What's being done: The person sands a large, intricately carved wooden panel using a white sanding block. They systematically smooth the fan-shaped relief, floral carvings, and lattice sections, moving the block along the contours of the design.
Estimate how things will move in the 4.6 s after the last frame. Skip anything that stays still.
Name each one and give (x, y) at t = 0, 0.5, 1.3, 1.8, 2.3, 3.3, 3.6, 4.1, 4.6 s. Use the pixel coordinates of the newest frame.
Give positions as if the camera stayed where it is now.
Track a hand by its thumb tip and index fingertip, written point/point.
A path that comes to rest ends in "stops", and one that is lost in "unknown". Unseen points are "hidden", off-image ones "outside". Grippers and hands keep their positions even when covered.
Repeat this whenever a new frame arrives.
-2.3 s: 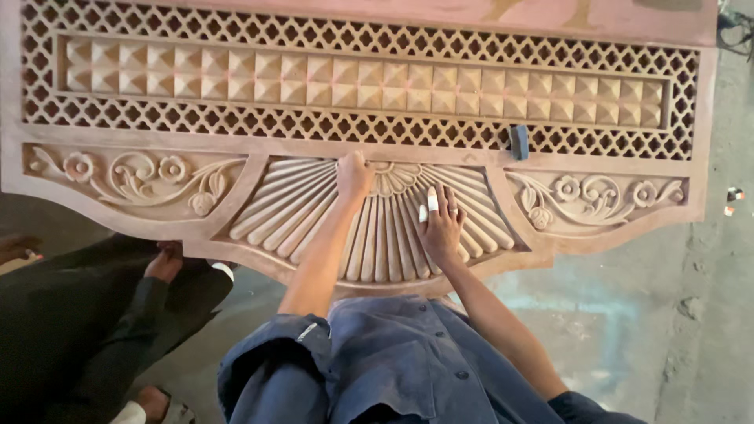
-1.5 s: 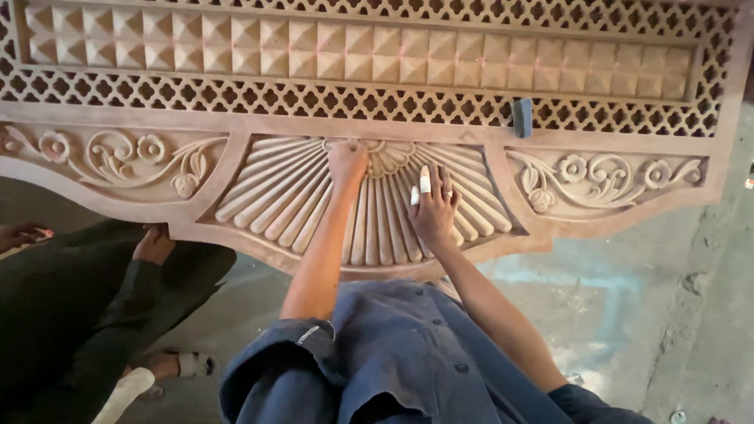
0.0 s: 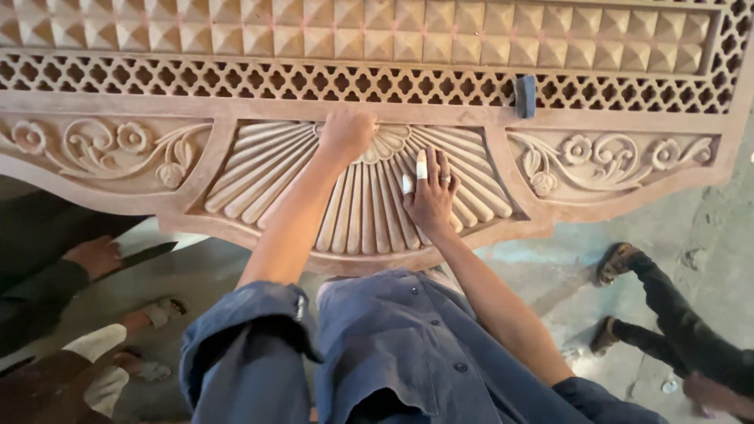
small folded piece of sandpaper: (375, 125) (379, 135) (386, 151) (385, 153) (373, 144) (344, 144) (358, 150) (352, 149) (334, 148)
left hand: (372, 128)/(367, 132) (369, 127)/(367, 130) (383, 152)/(377, 155) (379, 151)/(374, 157) (371, 148)/(371, 142) (342, 153)/(334, 155) (356, 154)/(350, 152) (358, 152)/(349, 151) (341, 150)/(333, 151)

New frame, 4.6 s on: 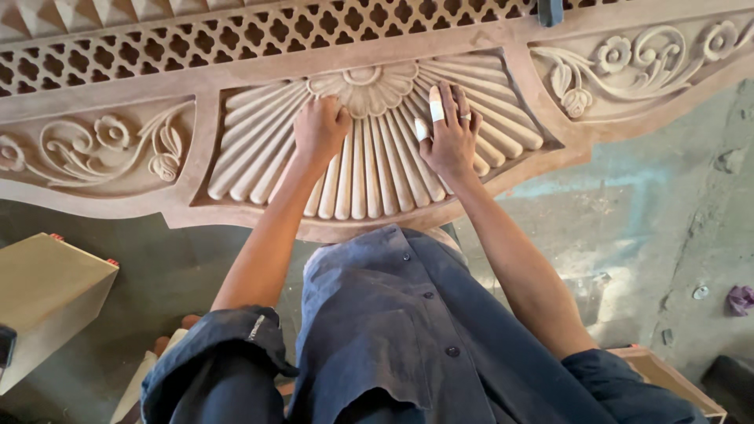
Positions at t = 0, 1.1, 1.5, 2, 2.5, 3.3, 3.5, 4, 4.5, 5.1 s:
small folded piece of sandpaper: (338, 106) (323, 79) (305, 78) hidden hidden (314, 95) (315, 89) (326, 114) (221, 126) (288, 132)
left hand: (346, 107)/(337, 110) (321, 81)/(315, 87) (319, 84)/(309, 91) (314, 75)/(311, 80) (311, 80)/(302, 93) (327, 103)/(314, 109) (333, 101)/(315, 104) (329, 113)/(320, 121) (257, 90)/(252, 75) (280, 90)/(276, 87)

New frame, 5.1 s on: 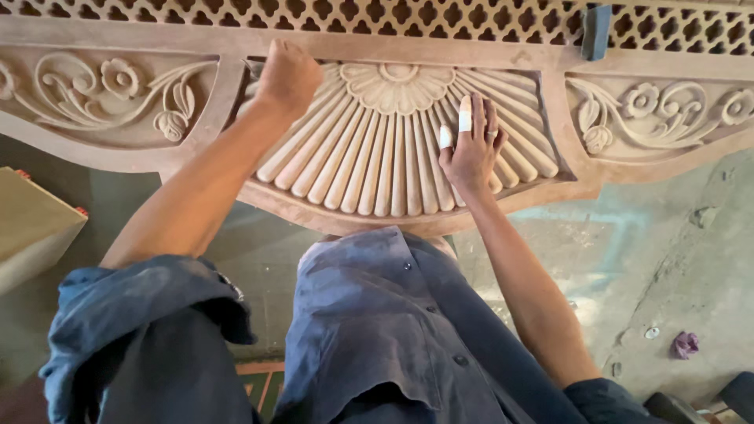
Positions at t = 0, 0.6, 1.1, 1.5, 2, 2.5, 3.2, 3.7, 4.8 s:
small folded piece of sandpaper: (308, 119) (395, 141) (257, 176) hidden hidden hidden hidden hidden hidden
left hand: (301, 74)/(297, 71) (396, 143)/(393, 130) (258, 173)/(255, 173) (213, 116)/(204, 110) (235, 103)/(222, 94) (260, 140)/(255, 122) (260, 174)/(251, 157) (259, 174)/(251, 154) (275, 103)/(263, 73)
right hand: (446, 130)/(471, 96) (446, 124)/(463, 85) (436, 121)/(459, 82) (434, 121)/(457, 83) (398, 130)/(432, 109) (376, 139)/(428, 116) (337, 135)/(321, 129) (337, 161)/(304, 142) (346, 167)/(372, 136)

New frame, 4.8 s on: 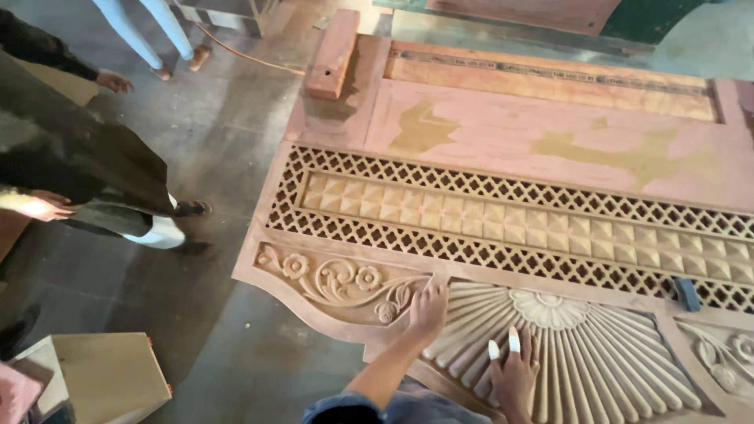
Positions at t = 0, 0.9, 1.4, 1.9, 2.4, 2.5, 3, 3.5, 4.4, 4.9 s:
small folded piece of sandpaper: hidden (435, 314) (444, 316) (426, 325) (428, 325) (427, 323) (424, 332) (428, 319) hidden hidden
left hand: (443, 300)/(442, 281) (420, 330)/(423, 315) (423, 334)/(424, 325) (412, 348)/(414, 331) (408, 352)/(411, 334) (406, 356)/(408, 334) (413, 351)/(416, 333) (419, 343)/(420, 328) (419, 329)/(418, 319) (417, 334)/(421, 322)

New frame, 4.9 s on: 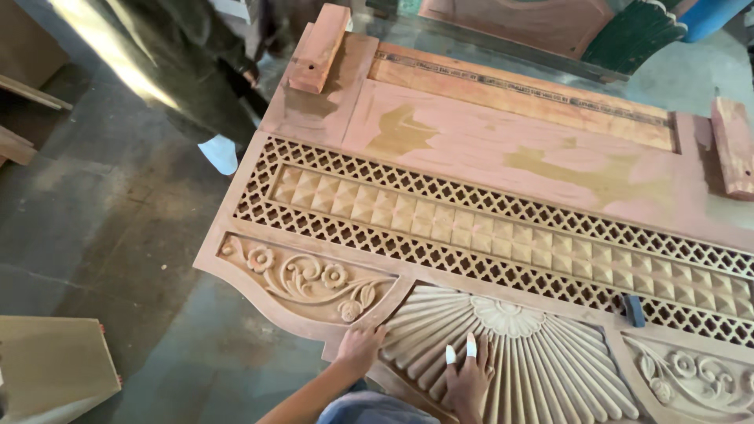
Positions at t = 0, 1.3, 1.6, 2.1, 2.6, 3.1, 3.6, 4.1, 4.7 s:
left hand: (377, 344)/(382, 331) (417, 362)/(422, 331) (419, 368)/(414, 334) (418, 373)/(410, 336) (419, 375)/(411, 337) (422, 382)/(412, 344) (425, 393)/(413, 355) stops
right hand: (449, 352)/(472, 335) (465, 347)/(466, 343) (431, 318)/(427, 298) (425, 309)/(412, 298) (435, 302)/(416, 290) (431, 303)/(415, 288) (425, 306)/(414, 291) (427, 307)/(416, 295) (418, 310)/(414, 306)

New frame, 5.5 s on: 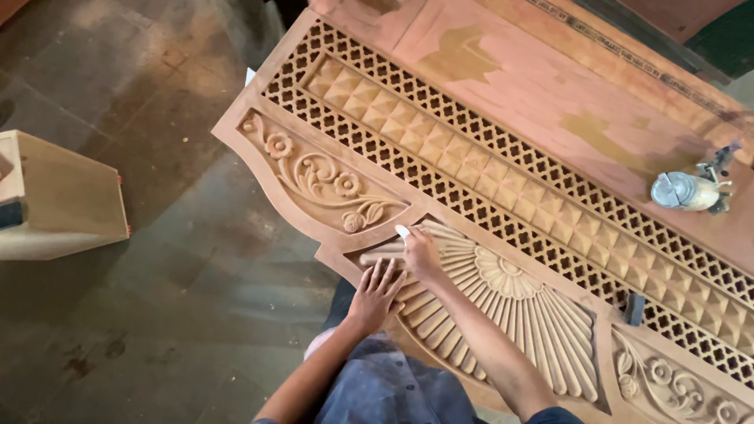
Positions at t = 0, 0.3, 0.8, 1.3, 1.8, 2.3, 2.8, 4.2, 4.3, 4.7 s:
small folded piece of sandpaper: hidden hidden (408, 242) (406, 246) (400, 263) (406, 266) (414, 276) (397, 271) (406, 269) (424, 274)
left hand: (404, 305)/(406, 272) (402, 306)/(402, 272) (395, 293)/(392, 265) (378, 266)/(374, 253) (369, 271)/(361, 255) (374, 278)/(366, 262) (374, 279)/(366, 264) (381, 279)/(374, 261) stops
right hand: (417, 242)/(412, 233) (406, 250)/(402, 252) (403, 255)/(394, 241) (397, 254)/(389, 243) (379, 272)/(373, 262) (384, 282)/(372, 269) (384, 287)/(378, 275) (378, 296)/(373, 283) (381, 295)/(377, 282) (392, 292)/(390, 276)

